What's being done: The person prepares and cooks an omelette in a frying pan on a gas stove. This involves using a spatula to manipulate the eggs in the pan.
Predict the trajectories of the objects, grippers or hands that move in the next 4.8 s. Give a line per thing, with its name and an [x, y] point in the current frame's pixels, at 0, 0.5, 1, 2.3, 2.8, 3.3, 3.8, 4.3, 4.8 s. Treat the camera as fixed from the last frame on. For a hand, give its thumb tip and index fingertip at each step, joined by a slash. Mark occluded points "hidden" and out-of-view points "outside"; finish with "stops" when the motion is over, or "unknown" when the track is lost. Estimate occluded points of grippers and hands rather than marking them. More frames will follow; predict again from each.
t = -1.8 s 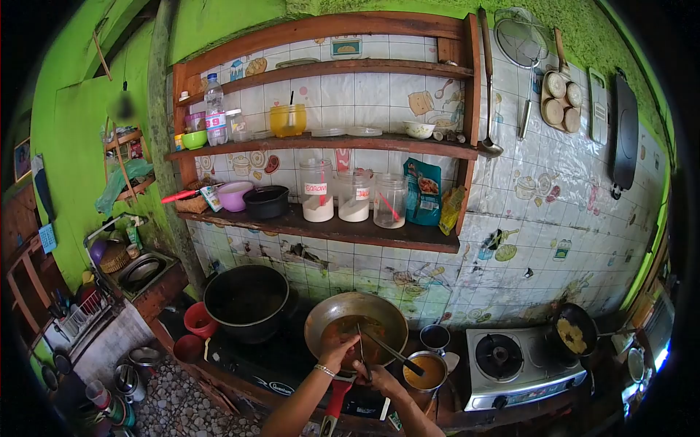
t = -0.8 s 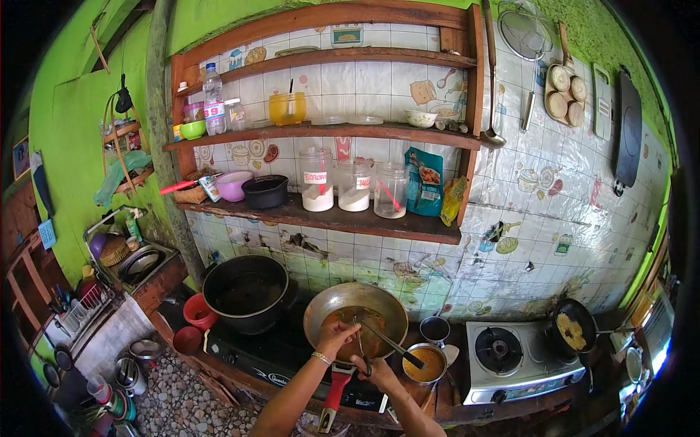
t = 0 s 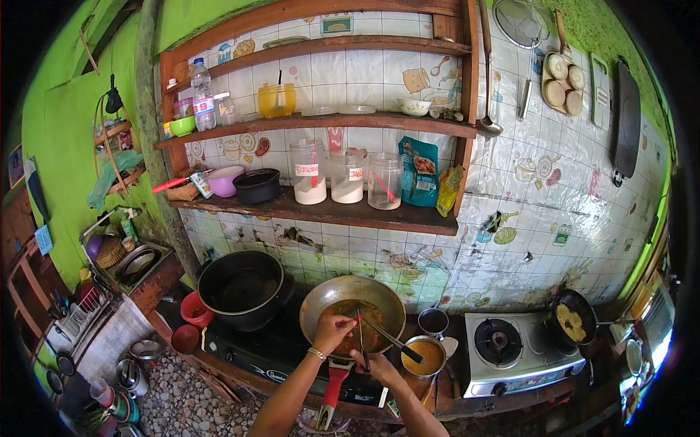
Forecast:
metal scissors: [362, 340] [365, 344] [460, 396] [432, 395] stops
metal spatula with black handle: [389, 336] [389, 336] [389, 336] [389, 336] [369, 320] [386, 348] [402, 341] [366, 321] [371, 322]
small green and white sachet: [393, 408] [393, 408] [393, 408] [408, 401] outside outside hidden hidden hidden
left hand: [355, 323]/[354, 323] [349, 321]/[346, 323] [254, 360]/[256, 357] [406, 402]/[402, 404] outside/[379, 432] outside outside outside outside
right hand: [354, 350]/[360, 365] [359, 353]/[373, 360] [468, 395]/[471, 391] [438, 382]/[440, 372] [389, 341]/[390, 329] [414, 358]/[410, 348] [428, 347]/[430, 335] [380, 325]/[386, 318] [380, 333]/[389, 323]

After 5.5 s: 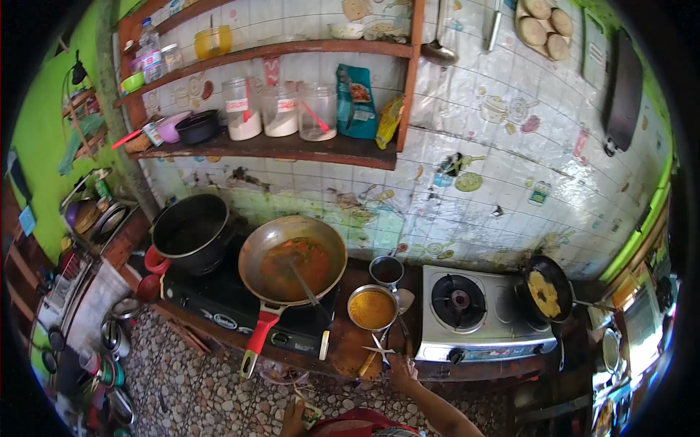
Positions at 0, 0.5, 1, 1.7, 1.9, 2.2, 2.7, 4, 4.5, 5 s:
metal scissors: [382, 352] [382, 352] [383, 354] [322, 378] [299, 385] [259, 395] [251, 387] [221, 353] [207, 327] [387, 376]
small green and white sachet: [311, 413] [314, 401] [315, 418] [258, 416] [233, 397] [226, 387] [226, 374] [206, 347] [198, 348] [189, 327]
left hand: [300, 399]/[303, 409] [313, 390]/[319, 396] [304, 403]/[314, 409] [271, 430]/[270, 415] [248, 410]/[246, 400] [239, 401]/[237, 388] [239, 388]/[236, 378] [216, 360]/[214, 351] [208, 356]/[207, 347] [201, 338]/[194, 324]
right hand: [389, 371]/[391, 358] [389, 368]/[399, 348] [391, 366]/[397, 361] [338, 412]/[342, 411] [295, 417]/[299, 405] [261, 414]/[273, 394] [247, 404]/[268, 388] [208, 364]/[238, 359] [207, 351]/[234, 343] [381, 393]/[389, 376]

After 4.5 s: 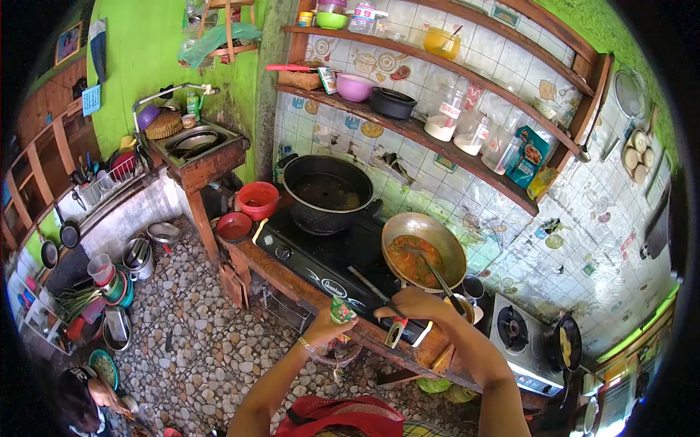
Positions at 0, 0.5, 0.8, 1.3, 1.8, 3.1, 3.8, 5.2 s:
metal scissors: [377, 293] [462, 371] [445, 348] [459, 341] [479, 331] stops
metal spatula with black handle: [439, 277] [439, 277] [439, 277] [439, 277] [446, 264] [456, 268] [467, 263] [450, 267]
small green and white sachet: [341, 311] [347, 289] [373, 269] [413, 241] [418, 229] [433, 235] [430, 238] [425, 236]
left hand: [356, 322]/[350, 313] [359, 302]/[352, 286] [386, 279]/[376, 255] [422, 251]/[412, 242] [415, 240]/[415, 219] [424, 231]/[435, 224] [429, 231]/[429, 231] [426, 231]/[426, 227]
right hand: [383, 317]/[402, 314] [459, 383]/[463, 372] [450, 356]/[455, 355] [466, 316]/[471, 304] [462, 289]/[463, 274] [473, 289]/[474, 282] [484, 282]/[486, 275] [467, 290]/[470, 284]

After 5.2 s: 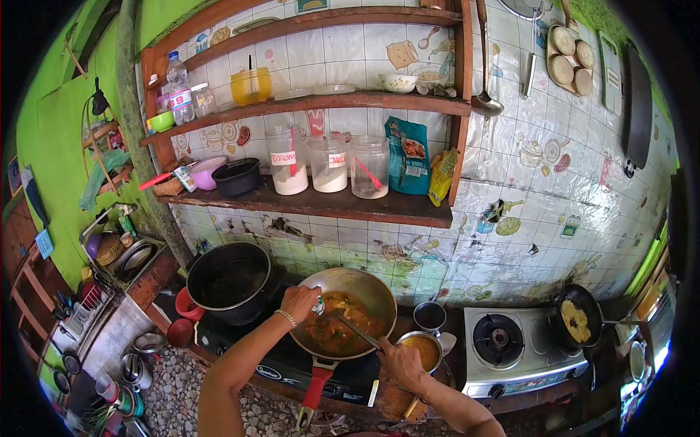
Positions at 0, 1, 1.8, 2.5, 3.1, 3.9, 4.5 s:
metal spatula with black handle: [357, 330] [374, 345] [350, 324] [408, 343] [369, 333] [379, 313] [413, 331]
right hand: [382, 352]/[385, 344] [406, 363]/[412, 356] [375, 341]/[379, 330] [441, 360]/[446, 346] [395, 349]/[396, 342] [405, 331]/[406, 322] [448, 346]/[451, 333]

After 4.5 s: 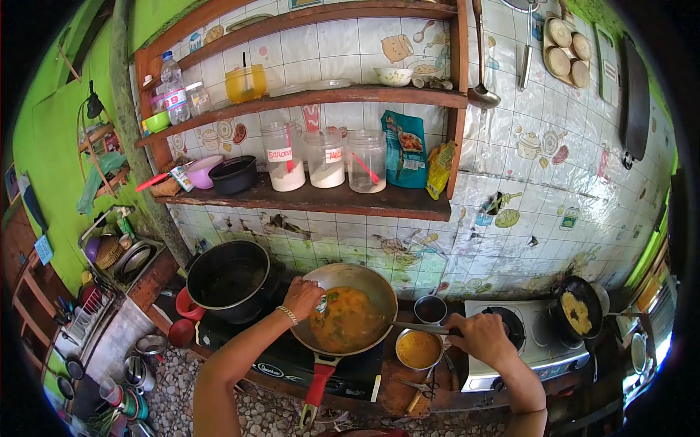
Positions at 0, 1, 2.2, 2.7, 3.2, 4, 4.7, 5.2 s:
metal spatula with black handle: [413, 326] [352, 316] [363, 334] [346, 308] [358, 339] [367, 341] [354, 306] [365, 311]
small green and white sachet: [322, 304] [316, 302] [315, 300] [310, 301] stops
left hand: [319, 298]/[319, 299] [313, 297]/[311, 296] [314, 295]/[311, 294] [308, 296]/[307, 295] stops
right hand: [449, 340]/[452, 327] [375, 335]/[384, 324] [391, 357]/[400, 339] [372, 325]/[381, 312] [398, 359]/[402, 347] [397, 365]/[406, 353] [379, 322]/[387, 312] [390, 331]/[394, 324]

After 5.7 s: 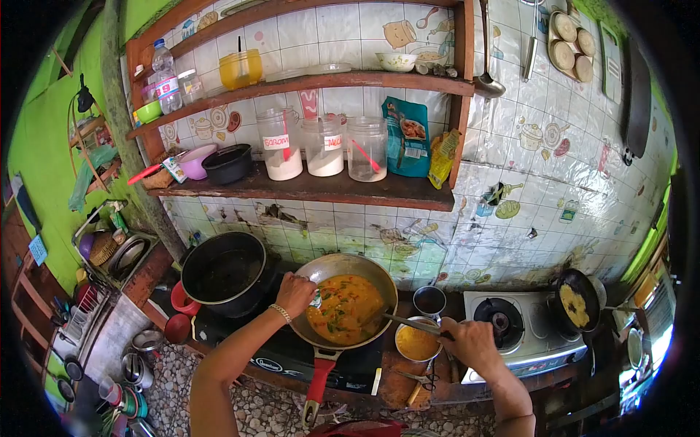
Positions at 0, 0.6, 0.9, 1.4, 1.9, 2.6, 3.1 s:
metal spatula with black handle: [409, 322] [364, 313] [359, 298] [391, 311] [406, 330] [351, 312] [351, 312]
small green and white sachet: [315, 299] [313, 296] [308, 300] [310, 297] [319, 298] [315, 304] [334, 324]
left hand: [314, 293]/[310, 293] [311, 290]/[308, 290] [306, 293]/[303, 294] [308, 292]/[305, 292] [317, 291]/[314, 291] [315, 297]/[311, 297] [330, 317]/[332, 313]
right hand: [442, 340]/[447, 329] [386, 332]/[391, 321] [381, 315]/[387, 305] [419, 327]/[424, 318] [444, 344]/[450, 334] [394, 339]/[399, 326] [337, 318]/[342, 311]

